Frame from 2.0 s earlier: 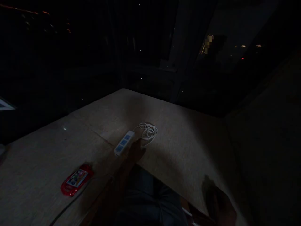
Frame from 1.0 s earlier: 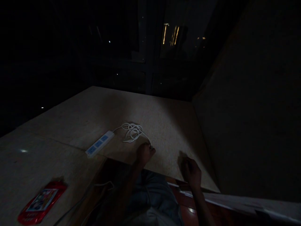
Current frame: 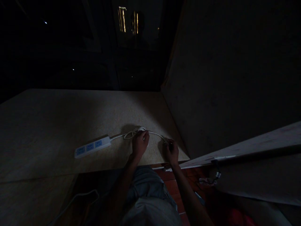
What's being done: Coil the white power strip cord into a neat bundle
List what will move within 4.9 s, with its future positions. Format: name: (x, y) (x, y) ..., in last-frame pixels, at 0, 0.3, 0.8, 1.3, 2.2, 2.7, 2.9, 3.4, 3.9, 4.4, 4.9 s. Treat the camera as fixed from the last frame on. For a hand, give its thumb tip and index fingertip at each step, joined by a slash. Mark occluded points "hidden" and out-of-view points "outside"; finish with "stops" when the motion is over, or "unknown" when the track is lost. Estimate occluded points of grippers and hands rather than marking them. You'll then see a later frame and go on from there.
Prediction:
white power strip with cord: (128, 136) (137, 134) (135, 139) (133, 142) (128, 142) (124, 141) (124, 142) stops
left hand: (147, 133)/(149, 133) (138, 133)/(139, 129) (136, 139)/(135, 138) (133, 142)/(133, 139) unknown
right hand: (167, 143)/(168, 141) (167, 143)/(167, 142) (162, 145)/(163, 141) (167, 144)/(164, 142) (144, 145)/(143, 134) (136, 145)/(137, 129) (138, 140)/(134, 135) (137, 144)/(135, 139) (138, 144)/(139, 140) (141, 142)/(141, 139) (145, 143)/(142, 141)

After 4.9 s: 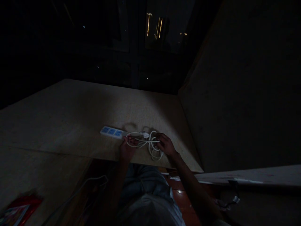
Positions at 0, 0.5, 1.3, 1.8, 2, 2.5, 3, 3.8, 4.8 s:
white power strip with cord: (139, 139) (140, 140) (143, 136) (141, 136) (140, 136) (137, 139) (141, 137) (143, 137) (146, 139)
left hand: (125, 135)/(129, 137) (129, 136)/(130, 133) (141, 157)/(142, 159) (139, 152)/(137, 152) (137, 151)/(137, 149) (131, 159)/(132, 159) (138, 159)/(141, 156) (151, 155)/(154, 153) (143, 148)/(144, 150)
right hand: (157, 143)/(155, 140) (158, 143)/(158, 135) (164, 133)/(165, 131) (166, 138)/(168, 135) (167, 139)/(170, 135) (162, 155)/(165, 148) (154, 156)/(155, 152) (159, 156)/(156, 151) (180, 151)/(181, 150)

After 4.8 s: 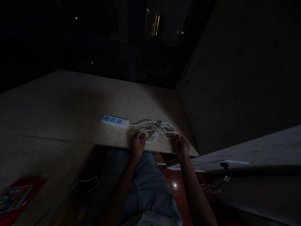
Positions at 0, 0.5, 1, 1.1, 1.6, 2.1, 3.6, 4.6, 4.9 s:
white power strip with cord: (146, 125) (145, 125) (146, 125) (146, 124) (145, 123) (143, 122) (144, 127) (150, 131) (152, 130)
left hand: (143, 134)/(144, 136) (151, 139)/(150, 142) (147, 134)/(147, 137) (145, 133)/(147, 134) (165, 129)/(167, 126) (139, 131)/(138, 125) (121, 145)/(122, 146) (156, 141)/(151, 127) (154, 138)/(148, 127)
right hand: (178, 135)/(178, 135) (173, 138)/(173, 138) (181, 137)/(180, 140) (182, 137)/(180, 140) (173, 140)/(172, 140) (167, 137)/(165, 138) (176, 118)/(175, 117) (174, 140)/(176, 132) (168, 141)/(174, 130)

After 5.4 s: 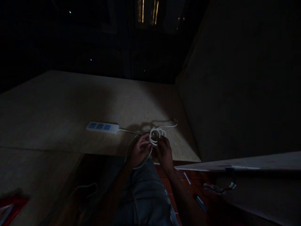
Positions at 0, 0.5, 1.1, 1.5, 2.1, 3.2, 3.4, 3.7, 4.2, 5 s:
white power strip with cord: (146, 133) (144, 134) (141, 136) (139, 138) (140, 138) (138, 140) (137, 139) (126, 143) (135, 142) (142, 138)
left hand: (150, 145)/(149, 134) (154, 143)/(150, 134) (149, 145)/(149, 145) (147, 144)/(145, 143) (150, 167)/(151, 151) (132, 141)/(132, 124) (130, 137)/(130, 123) (141, 133)/(140, 121) (155, 141)/(152, 133) (149, 134)/(149, 133)
right hand: (155, 145)/(154, 138) (161, 138)/(157, 134) (159, 136)/(157, 136) (160, 132)/(158, 134) (167, 132)/(163, 135) (160, 136)/(160, 131) (157, 143)/(160, 132) (161, 151)/(162, 138) (184, 163)/(179, 152) (232, 173)/(234, 151)

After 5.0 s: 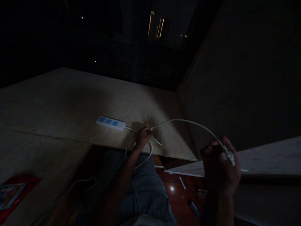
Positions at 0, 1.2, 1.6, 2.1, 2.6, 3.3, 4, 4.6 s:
left hand: (152, 132)/(152, 131) (160, 127)/(159, 129) (168, 132)/(166, 133) (164, 134)/(163, 131) unknown
right hand: (222, 154)/(224, 140) (118, 150)/(116, 141) (99, 133)/(100, 131) (105, 138)/(103, 135) (163, 136)/(161, 134) (164, 134)/(163, 134) (163, 134)/(167, 128) (164, 123)/(163, 124)

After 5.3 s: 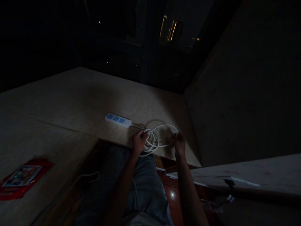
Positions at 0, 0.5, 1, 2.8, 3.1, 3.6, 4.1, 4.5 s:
white power strip with cord: (148, 134) (147, 134) (147, 136) (144, 135) (143, 133) (144, 131) (144, 135) (140, 133)
left hand: (147, 133)/(148, 132) (148, 133)/(148, 132) (145, 131)/(144, 130) (136, 129)/(135, 126) (138, 129)/(136, 125) (148, 138)/(148, 129) (141, 133)/(142, 135) (117, 131)/(118, 131)

